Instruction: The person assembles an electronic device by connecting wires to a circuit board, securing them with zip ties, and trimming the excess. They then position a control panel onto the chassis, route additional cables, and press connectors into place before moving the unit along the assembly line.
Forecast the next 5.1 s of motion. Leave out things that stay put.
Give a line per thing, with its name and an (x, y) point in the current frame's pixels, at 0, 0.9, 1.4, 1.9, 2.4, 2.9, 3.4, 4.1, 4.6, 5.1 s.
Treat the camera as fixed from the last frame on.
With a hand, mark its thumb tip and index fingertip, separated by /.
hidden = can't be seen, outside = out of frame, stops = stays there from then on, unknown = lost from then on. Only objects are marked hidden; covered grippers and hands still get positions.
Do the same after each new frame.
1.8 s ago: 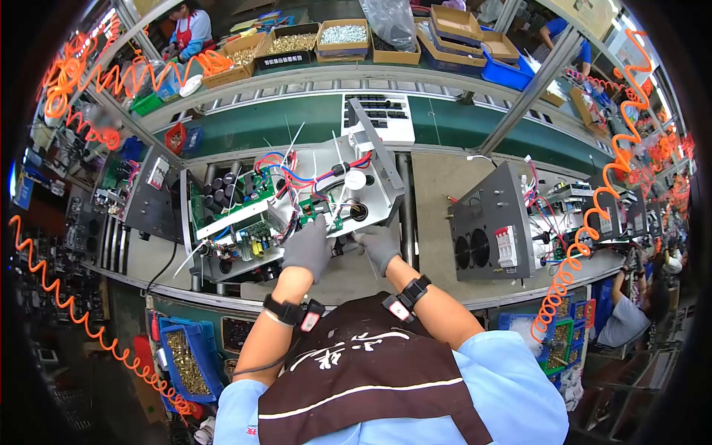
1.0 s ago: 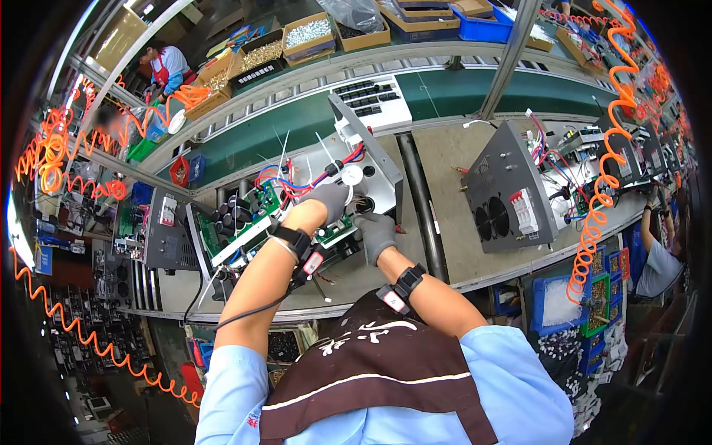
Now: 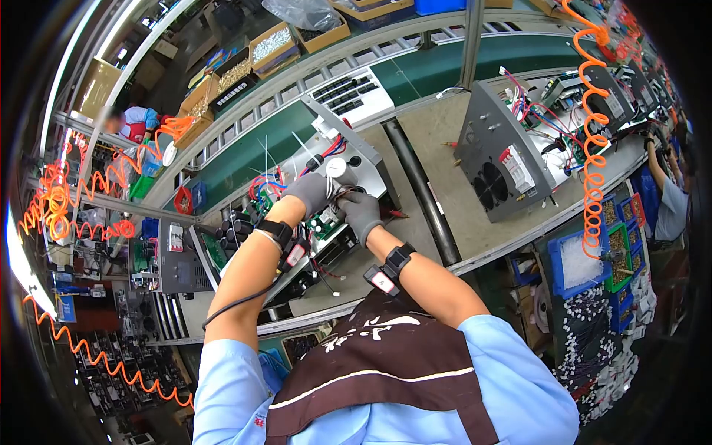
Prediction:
white wire loop: (333, 189) (332, 195) (319, 190) (317, 197) (313, 183) (316, 183) (319, 183) (325, 187) (327, 188) (327, 171)
left hand: (328, 198)/(325, 195) (329, 203)/(320, 205) (328, 203)/(323, 202) (327, 207)/(325, 201) (322, 205)/(324, 201) (327, 213)/(317, 197) (321, 185)/(326, 187) (322, 186)/(326, 188) (323, 189)/(328, 191) (317, 181)/(317, 182)
right hand: (339, 200)/(336, 200) (343, 208)/(341, 203) (341, 212)/(333, 208) (331, 222)/(321, 218) (328, 203)/(325, 197) (343, 194)/(341, 189) (340, 197)/(338, 196) (341, 199)/(340, 200) (335, 195)/(335, 190) (330, 192)/(330, 188)

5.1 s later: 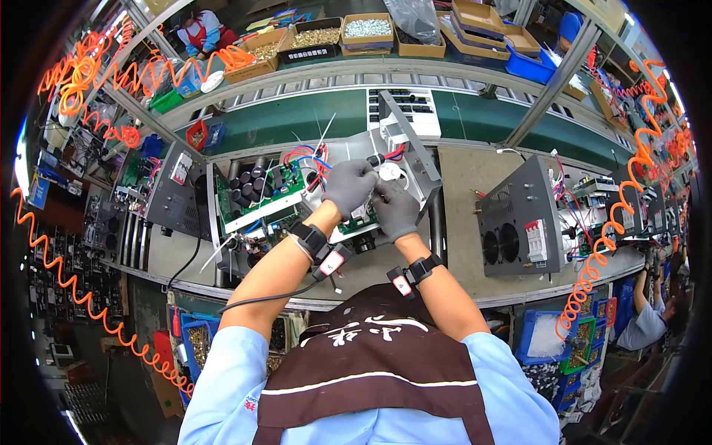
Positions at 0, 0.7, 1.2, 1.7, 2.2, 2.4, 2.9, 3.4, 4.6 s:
white wire loop: (384, 172) (399, 176) (392, 196) stops
black cable with white connector: (335, 284) (335, 284) (338, 278) (307, 288) (296, 287) (301, 287) (283, 289) (295, 278) (300, 250)
left hand: (372, 177)/(369, 178) (383, 250)/(385, 252) (327, 280)/(337, 275) (302, 298)/(313, 298) (297, 284)/(303, 286) (300, 287)/(302, 287) (290, 281)/(292, 278) (229, 271)/(196, 254) (232, 231)/(237, 213)
right hand: (377, 193)/(378, 189) (375, 202)/(372, 195) (359, 276)/(358, 273) (310, 276)/(307, 281) (302, 291)/(299, 282) (308, 287)/(303, 280) (304, 284)/(302, 280) (304, 271)/(309, 270) (300, 253)/(305, 254)

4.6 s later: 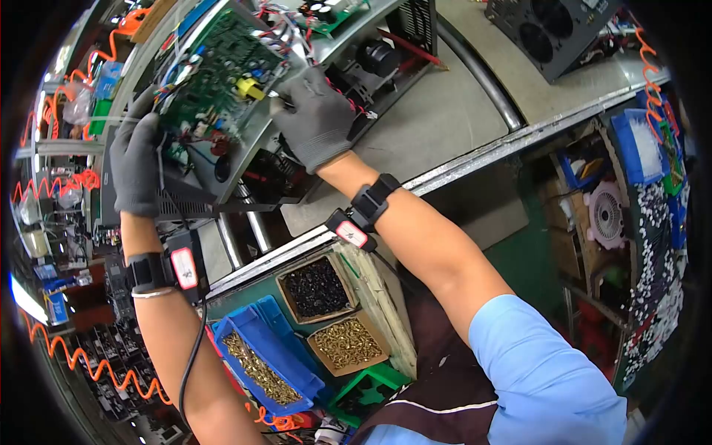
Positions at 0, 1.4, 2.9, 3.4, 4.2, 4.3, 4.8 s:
black cable with white connector: (278, 98) (276, 79) (309, 101) (294, 106) (278, 88) (277, 87) (264, 102)
left hand: (150, 115)/(154, 92) (145, 117)/(147, 100) (284, 106)/(297, 106) (279, 108)/(294, 121) (267, 114)/(283, 121) (269, 116)/(285, 121) (284, 99)/(290, 96)
right hand: (279, 101)/(287, 96) (275, 92)/(281, 90) (365, 98)/(359, 76) (314, 118)/(304, 102) (289, 89)/(290, 77) (287, 87)/(290, 77) (298, 89)/(292, 77)

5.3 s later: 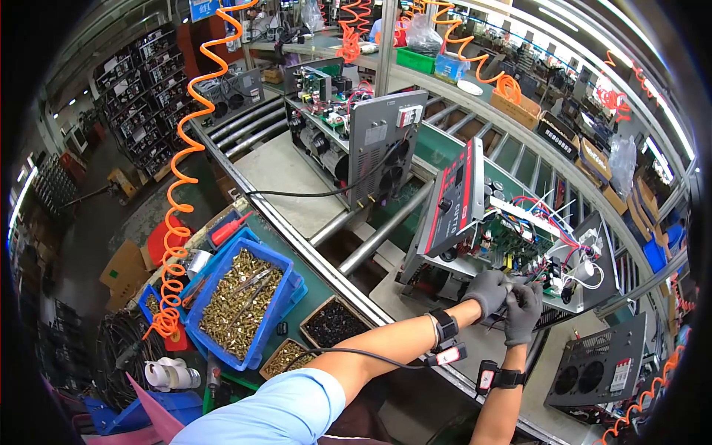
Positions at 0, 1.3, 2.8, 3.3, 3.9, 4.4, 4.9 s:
black cable with white connector: (511, 283) (506, 274) (505, 275) (509, 270) (488, 288) (486, 289) (504, 282)
left hand: (510, 284)/(503, 286) (495, 286)/(493, 274) (487, 289)/(491, 275) (488, 287)/(494, 272) (485, 283)/(484, 276) (483, 279)/(484, 284) (489, 285)/(488, 278)
right hand: (512, 294)/(516, 289) (509, 278)/(511, 278) (507, 276)/(512, 280) (510, 275)/(515, 276) (494, 300)/(498, 292) (494, 302)/(498, 297) (505, 287)/(505, 291)

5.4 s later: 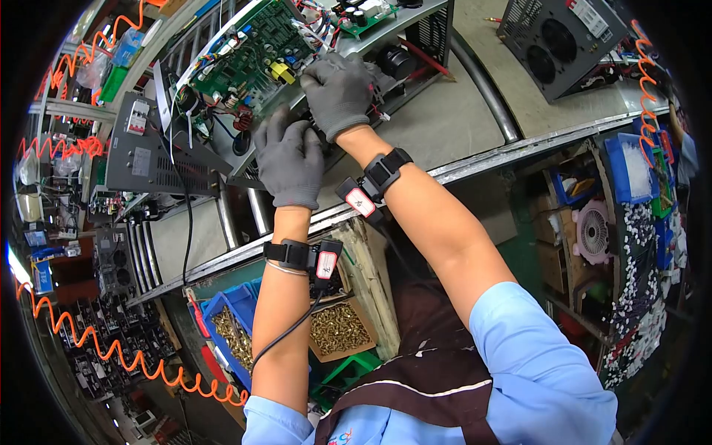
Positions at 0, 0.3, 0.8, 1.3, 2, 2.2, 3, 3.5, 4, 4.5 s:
gray conveyor pallet: (398, 139) (398, 139) (398, 139) (398, 139) (398, 139) (398, 139) (398, 139) (406, 139) (383, 155) (368, 150)
left hand: (310, 132)/(306, 124) (311, 131)/(307, 125) (311, 132)/(307, 127) (310, 127)/(304, 126) (412, 199)/(403, 178) (458, 266)/(452, 246) (190, 78)/(171, 83) (181, 88)/(171, 82) (172, 97)/(164, 92) (162, 116)/(150, 100)
right hand: (307, 76)/(312, 73) (305, 76)/(311, 72) (306, 71)/(320, 60) (410, 167)/(415, 163) (481, 227)/(480, 226) (504, 227)/(503, 227) (517, 199)/(514, 199) (507, 205)/(505, 204) (496, 130)/(492, 122) outside

